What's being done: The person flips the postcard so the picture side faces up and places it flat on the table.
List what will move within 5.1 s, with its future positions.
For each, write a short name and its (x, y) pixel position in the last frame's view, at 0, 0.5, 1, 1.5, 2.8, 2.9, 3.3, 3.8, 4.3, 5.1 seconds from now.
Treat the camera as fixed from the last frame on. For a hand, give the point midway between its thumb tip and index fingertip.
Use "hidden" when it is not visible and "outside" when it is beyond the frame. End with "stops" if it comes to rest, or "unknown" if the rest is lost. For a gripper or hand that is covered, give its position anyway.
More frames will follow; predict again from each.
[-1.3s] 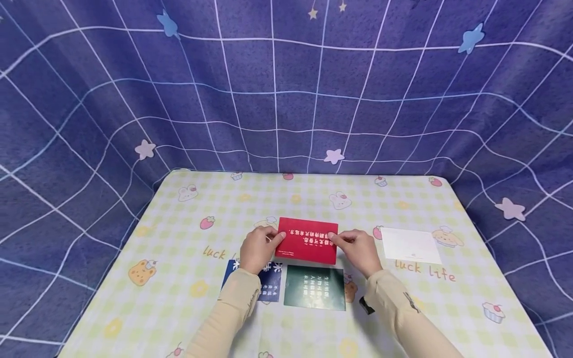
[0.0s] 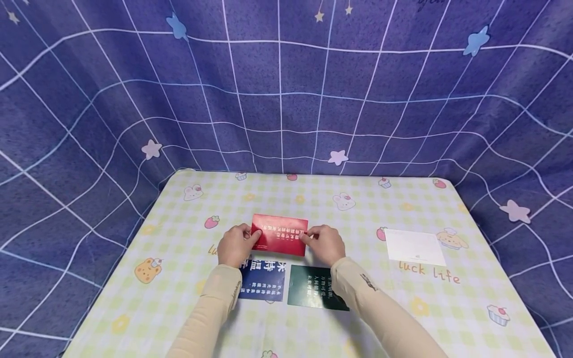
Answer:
red postcard with small white text: (279, 235) (271, 236) (266, 238) stops
left hand: (250, 235) (241, 235) (237, 237) (235, 241) (237, 245) (237, 245) (237, 245) (237, 242) (250, 233) (265, 230)
right hand: (296, 239) (287, 239) (282, 240) (280, 241) (282, 240) (282, 240) (285, 242) (291, 239) (298, 234) (307, 232)

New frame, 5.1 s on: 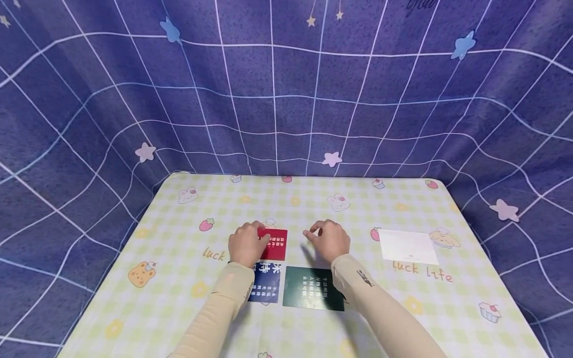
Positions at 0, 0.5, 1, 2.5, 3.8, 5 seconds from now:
left hand: (260, 231) (272, 231) (283, 231) (323, 232) (347, 238) (369, 246)
right hand: (301, 233) (311, 232) (324, 232) (360, 233) (389, 239) (409, 244)

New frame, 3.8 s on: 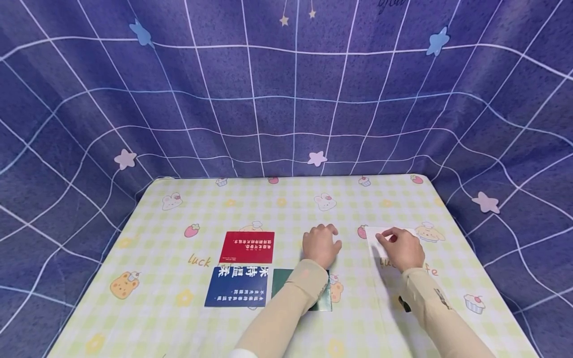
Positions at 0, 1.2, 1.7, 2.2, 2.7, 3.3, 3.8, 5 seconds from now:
left hand: (333, 238) (355, 245) (361, 250) (364, 252) (362, 256) (358, 251) stops
right hand: (374, 237) (395, 241) (400, 241) (405, 246) (407, 247) (409, 253) (408, 252) (407, 247)

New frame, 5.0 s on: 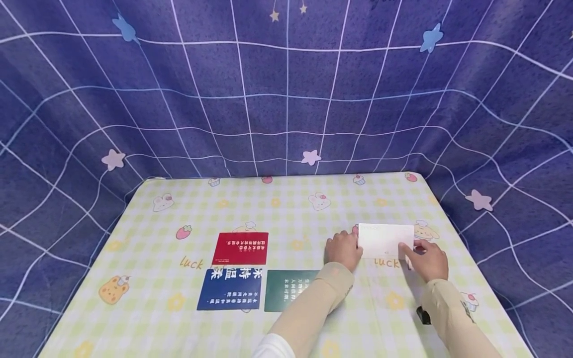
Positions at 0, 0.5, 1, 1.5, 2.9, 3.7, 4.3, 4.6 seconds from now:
red "You can do it" postcard with white back: (386, 241) (384, 239) (380, 235) (372, 232) (352, 227) (341, 228) (335, 230) (332, 232)
left hand: (351, 248) (349, 247) (345, 243) (337, 240) (316, 234) (305, 235) (299, 237) (297, 241)
right hand: (401, 245) (400, 244) (396, 241) (388, 238) (368, 232) (358, 233) (350, 236) (348, 237)

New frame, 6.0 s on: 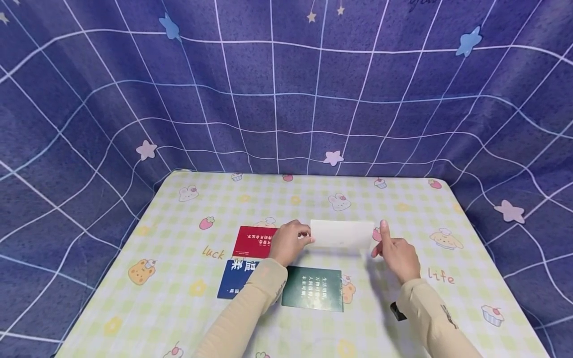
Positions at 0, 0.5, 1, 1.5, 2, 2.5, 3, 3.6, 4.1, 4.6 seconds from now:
red "You can do it" postcard with white back: (342, 235) (342, 236) (339, 243) (342, 242) (341, 240) (339, 239) (335, 237) (328, 238) (323, 241) (319, 245)
left hand: (308, 241) (309, 238) (306, 232) (306, 235) (312, 239) (309, 238) (305, 236) (298, 237) (293, 242) (290, 245)
right hand: (373, 241) (363, 242) (359, 245) (361, 244) (359, 243) (358, 241) (355, 240) (347, 240) (341, 244) (337, 250)

